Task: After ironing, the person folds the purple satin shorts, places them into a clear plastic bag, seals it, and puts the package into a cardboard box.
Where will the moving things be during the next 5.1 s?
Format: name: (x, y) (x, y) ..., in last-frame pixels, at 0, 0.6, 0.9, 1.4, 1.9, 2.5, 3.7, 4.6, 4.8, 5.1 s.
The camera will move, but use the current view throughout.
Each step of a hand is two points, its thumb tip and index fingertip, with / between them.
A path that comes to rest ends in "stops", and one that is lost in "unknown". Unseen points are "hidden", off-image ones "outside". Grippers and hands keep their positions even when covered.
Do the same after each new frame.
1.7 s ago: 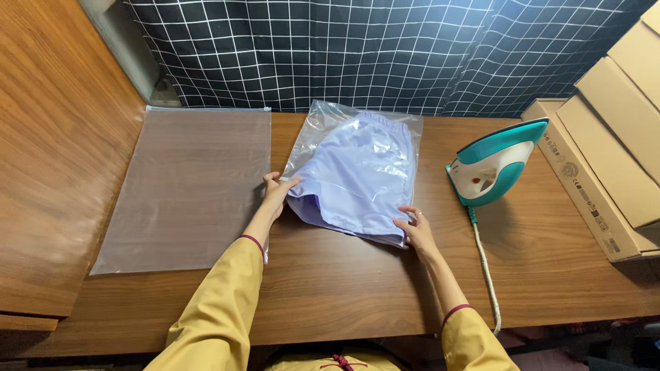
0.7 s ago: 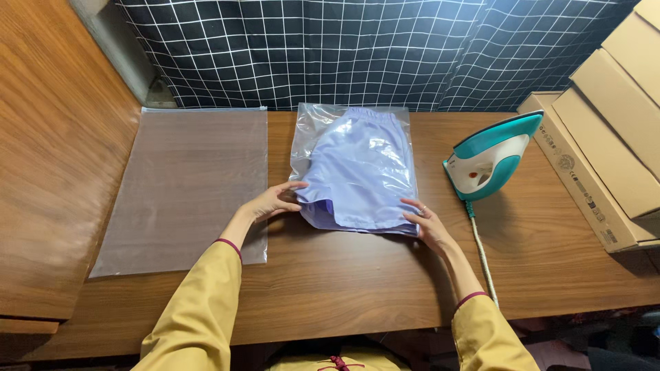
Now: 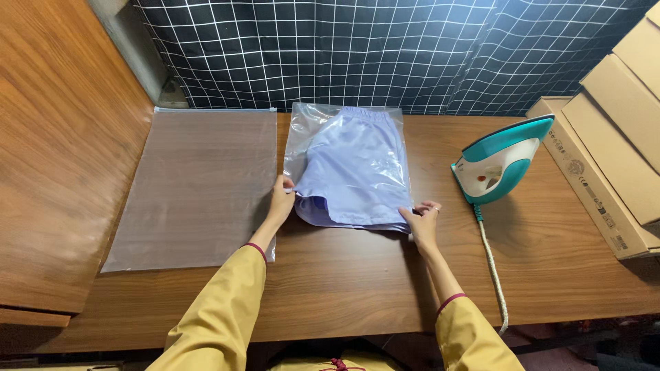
purple satin shorts: (355, 171) (357, 173) (358, 172) (356, 165) (354, 173) (360, 190) (362, 198) (357, 189) (357, 179) (360, 164)
clear plastic zip bag: (349, 165) (352, 166) (350, 165) (349, 160) (349, 167) (354, 183) (358, 189) (351, 182) (352, 179) (352, 176)
left hand: (293, 192)/(295, 190) (286, 192)/(288, 197) (293, 194)/(290, 185) (293, 188)/(287, 179) (290, 190)/(291, 194) (302, 212)/(290, 207) (307, 220)/(307, 222) (389, 252)/(383, 238) (380, 232)/(375, 219) (346, 187)/(356, 176)
right hand: (402, 206)/(423, 203) (405, 202)/(411, 208) (397, 208)/(409, 201) (398, 204)/(410, 201) (402, 204)/(416, 205) (410, 233)/(407, 221) (409, 249)/(410, 259) (413, 244)/(412, 252) (406, 246)/(408, 253) (405, 252)/(406, 259)

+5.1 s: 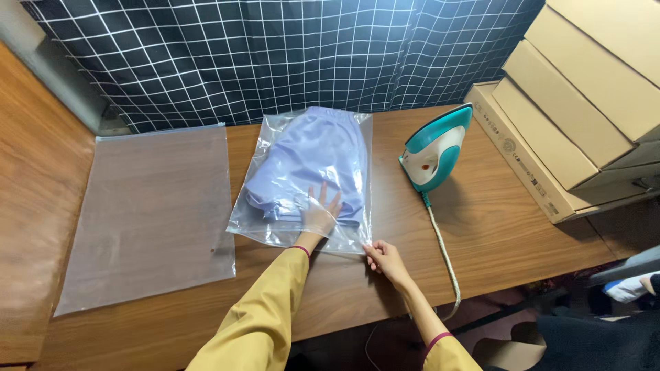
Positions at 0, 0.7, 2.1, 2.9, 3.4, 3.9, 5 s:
left hand: (302, 193)/(311, 180) (250, 223)/(244, 238) (234, 239)/(239, 248) (257, 212)/(243, 222) (282, 189)/(276, 175) (268, 194)/(261, 181) (301, 172)/(297, 158)
right hand: (366, 246)/(368, 253) (371, 235)/(373, 240) (372, 231)/(372, 235) (365, 226)/(379, 225) (343, 197)/(350, 180) (331, 201)/(340, 184) (310, 174)/(316, 158)

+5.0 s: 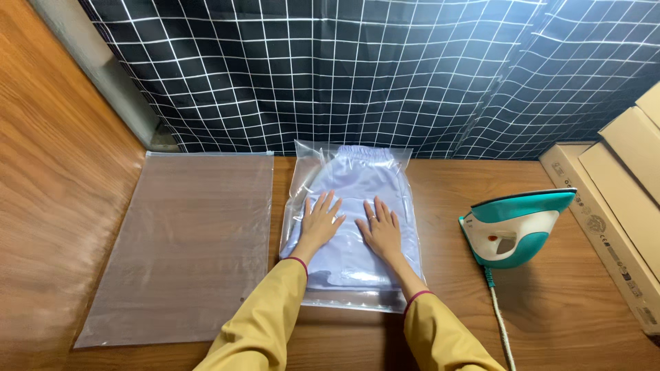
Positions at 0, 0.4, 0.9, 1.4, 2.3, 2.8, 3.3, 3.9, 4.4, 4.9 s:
left hand: (347, 219)/(344, 201) (326, 229)/(322, 215) (198, 336)/(192, 328) outside outside outside unknown
right hand: (357, 224)/(365, 206) (364, 234)/(374, 217) (244, 332)/(239, 327) outside outside outside outside unknown

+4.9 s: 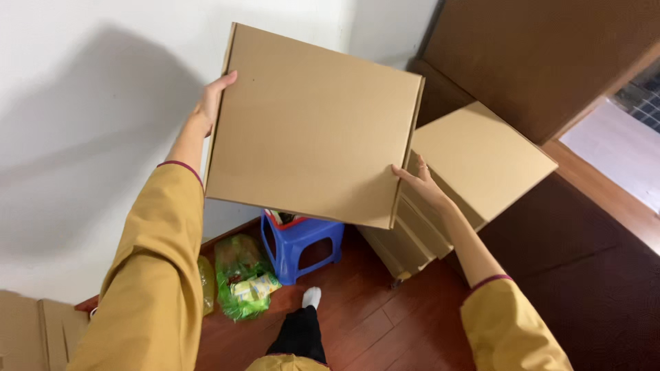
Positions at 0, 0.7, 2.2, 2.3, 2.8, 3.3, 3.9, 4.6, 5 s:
cardboard box with hinged lid: (313, 127) (585, 206) outside outside (659, 148) outside outside outside (652, 128)
left hand: (245, 76)/(243, 82) (506, 124)/(501, 142) (615, 123)/(571, 132) (612, 122)/(565, 131) (590, 120)/(554, 131) (622, 103)/(595, 124) (599, 100)/(596, 100) (621, 69)/(610, 81) (592, 89)/(581, 95)
right hand: (385, 173)/(417, 157) outside outside outside outside outside outside outside outside

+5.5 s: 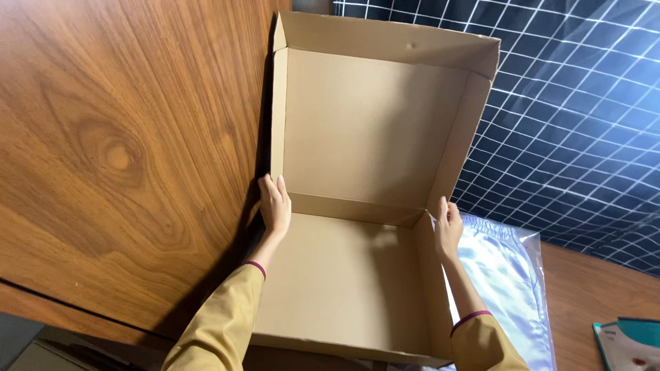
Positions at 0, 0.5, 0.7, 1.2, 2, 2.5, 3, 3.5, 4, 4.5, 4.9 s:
purple satin shorts: (495, 283) (495, 283) (495, 283) (477, 293) (508, 314) (501, 267) (393, 255) (352, 264) (349, 270) (331, 271) (332, 272)
clear plastic zip bag: (497, 289) (497, 289) (497, 289) (474, 303) (507, 324) (489, 276) (392, 261) (359, 269) (354, 273) (329, 270) (330, 269)
left hand: (280, 179)/(271, 175) (364, 206)/(366, 202) (445, 237)/(446, 238) (468, 290)/(442, 269) (493, 274)/(485, 268) (446, 271)/(435, 261) (308, 276)/(313, 267) (286, 234)/(268, 225) (299, 233)/(277, 224) (277, 210)/(276, 210) (326, 264)/(321, 236)
right hand: (446, 199)/(441, 208) (482, 263)/(483, 260) (498, 300)/(512, 290) (526, 326)/(537, 321) (561, 327)/(564, 321) (559, 273)/(565, 269) (450, 213)/(454, 207) (377, 229)/(378, 215) (372, 267)/(385, 229) (347, 260)/(361, 236) (353, 293)/(377, 263)

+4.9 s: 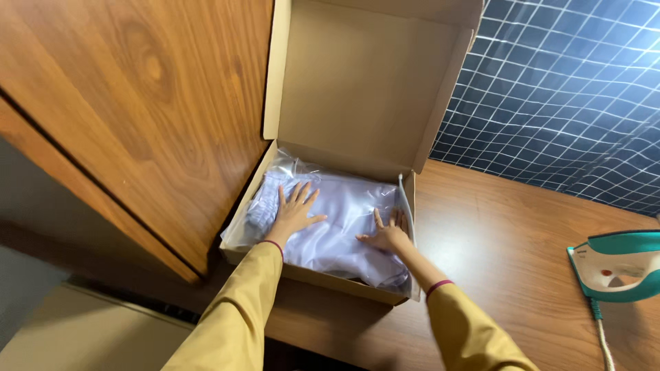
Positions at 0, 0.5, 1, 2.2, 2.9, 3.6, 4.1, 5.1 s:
purple satin shorts: (332, 227) (349, 236) (367, 234) (407, 244) (400, 229) (407, 232) (416, 238) (416, 238)
clear plastic zip bag: (330, 225) (349, 235) (367, 232) (407, 242) (401, 227) (408, 230) (414, 237) (414, 237)
cardboard box with hinged lid: (338, 188) (338, 188) (338, 188) (338, 188) (338, 188) (338, 188) (338, 188) (387, 219)
left hand: (327, 218)/(319, 194) (318, 238)/(314, 205) (337, 228)/(331, 204) (334, 243)/(326, 215) (335, 190)/(321, 178) (322, 223)/(314, 206) (314, 184)/(306, 172) (302, 180)/(300, 175)
right hand: (355, 242)/(374, 216) (369, 235)/(386, 206) (387, 238)/(409, 212) (411, 241)/(414, 237) (395, 234)/(401, 209) (431, 290)/(404, 236) (430, 190)/(436, 180) (462, 209)/(460, 202)

